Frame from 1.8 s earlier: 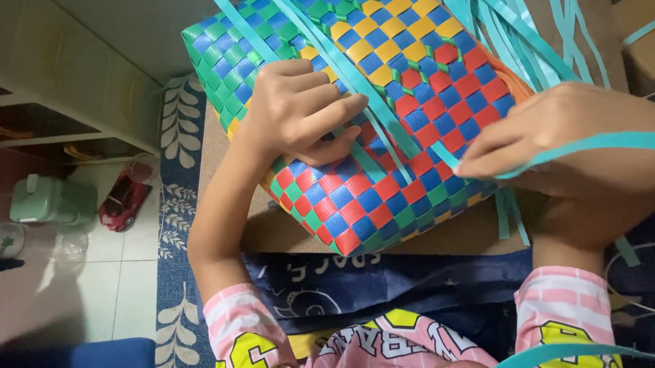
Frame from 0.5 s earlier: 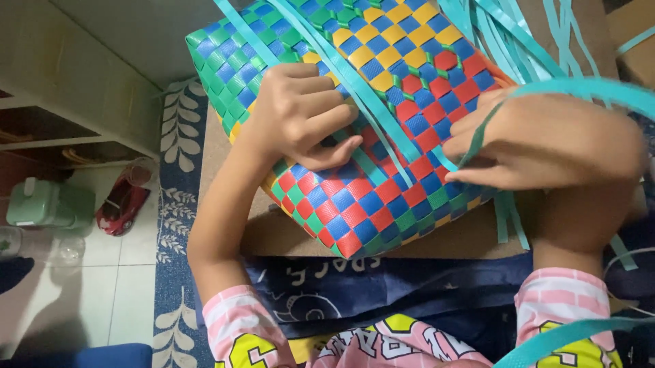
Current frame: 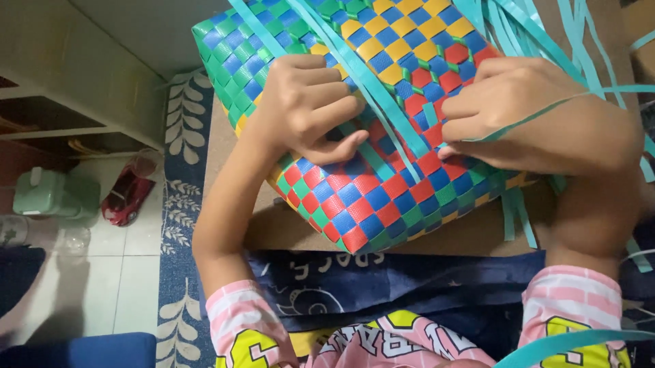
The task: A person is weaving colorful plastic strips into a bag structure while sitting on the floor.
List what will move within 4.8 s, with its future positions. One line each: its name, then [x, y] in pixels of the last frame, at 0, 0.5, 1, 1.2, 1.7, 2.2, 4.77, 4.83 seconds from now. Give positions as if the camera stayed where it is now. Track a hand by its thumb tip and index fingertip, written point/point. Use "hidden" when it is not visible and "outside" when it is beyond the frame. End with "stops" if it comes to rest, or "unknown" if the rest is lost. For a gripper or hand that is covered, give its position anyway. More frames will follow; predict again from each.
long turquoise plastic strip: [573, 98] [559, 146] [581, 127] [580, 118] [576, 189] [588, 194] hidden [450, 202]
right hand: [451, 152]/[465, 140] [477, 175]/[488, 161] [466, 154]/[456, 140] [472, 154]/[444, 135] [436, 118]/[407, 82] [435, 122]/[406, 92] unknown

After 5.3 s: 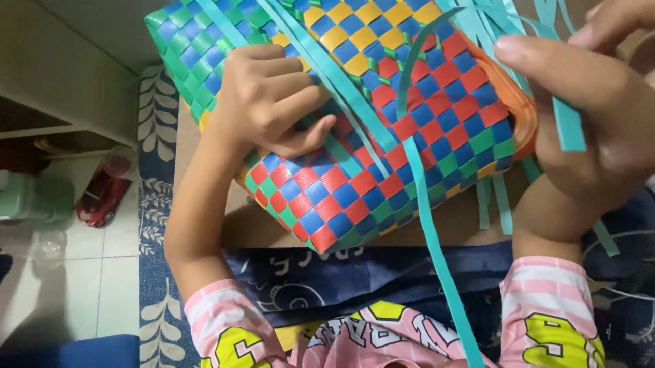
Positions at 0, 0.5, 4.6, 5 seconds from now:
multicolored checkered woven bag: [338, 102] [344, 106] [382, 107] [382, 105]
long turquoise plastic strip: [424, 202] [425, 206] [406, 228] [406, 231]
left hand: [336, 103]/[308, 106] [336, 107]/[300, 114] [406, 94]/[402, 19] [390, 184]/[424, 178]
right hand: [536, 72]/[520, 56] [549, 60]/[549, 22] [436, 34]/[439, 34] [441, 11]/[455, 17]

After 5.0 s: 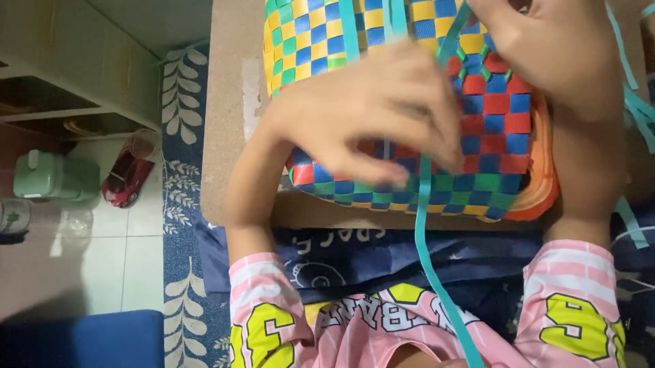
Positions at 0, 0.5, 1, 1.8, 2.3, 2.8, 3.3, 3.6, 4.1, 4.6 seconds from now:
multicolored checkered woven bag: [401, 88] [399, 93] [400, 91] [403, 92] [412, 84] [407, 89] [410, 87] [414, 91] stops
long turquoise plastic strip: [421, 223] [431, 181] [423, 225] [432, 239] [453, 232] [429, 227] [425, 226] [422, 230] stops
left hand: [410, 178]/[447, 171] [441, 238]/[466, 234] [446, 294]/[493, 310] [409, 184]/[439, 170] [386, 14]/outside [402, 5]/outside [420, 19]/[433, 2] [426, 15]/[432, 2] [432, 15]/outside [440, 23]/[448, 9]
right hand: outside [431, 62]/[429, 45] [432, 99]/[432, 33] [435, 90]/[442, 50] [432, 111]/[441, 77] [436, 102]/[444, 84] [445, 116]/[473, 61] [473, 117]/[503, 73] [464, 117]/[505, 68] [478, 125]/[476, 86]

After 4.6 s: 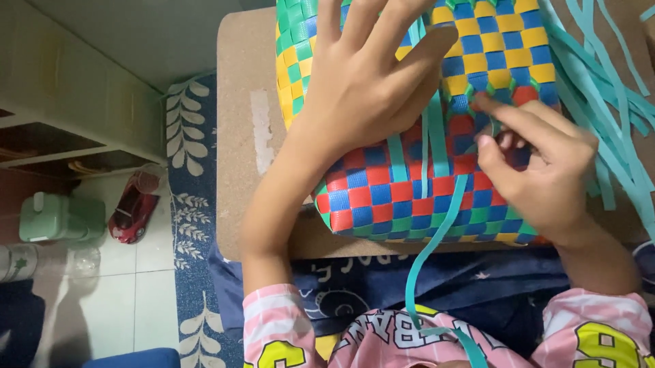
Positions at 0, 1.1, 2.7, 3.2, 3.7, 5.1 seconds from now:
long turquoise plastic strip: [430, 247] [424, 247] [421, 256] [416, 260] [419, 254] [411, 251]
left hand: [442, 44]/[450, 32] [434, 45]/[458, 29] [436, 53]/[462, 42] [416, 47]/[428, 51] unknown
right hand: [483, 139]/[479, 102] [495, 141]/[491, 131] [480, 133]/[470, 126] [476, 127]/[481, 119] [468, 132]/[463, 132] [471, 141]/[466, 133]

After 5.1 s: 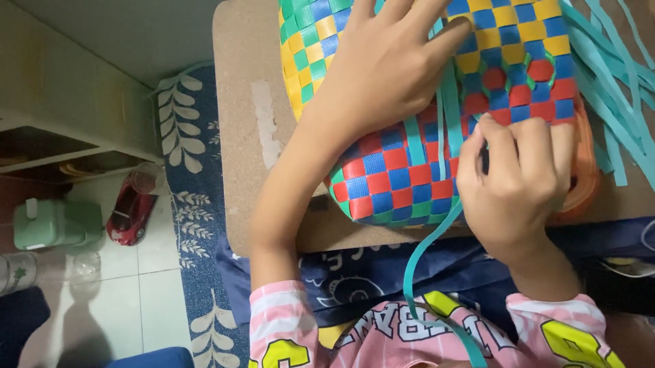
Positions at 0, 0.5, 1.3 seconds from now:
right hand: [486, 127]/[482, 119] [491, 120]/[499, 99] [492, 111]/[504, 101]

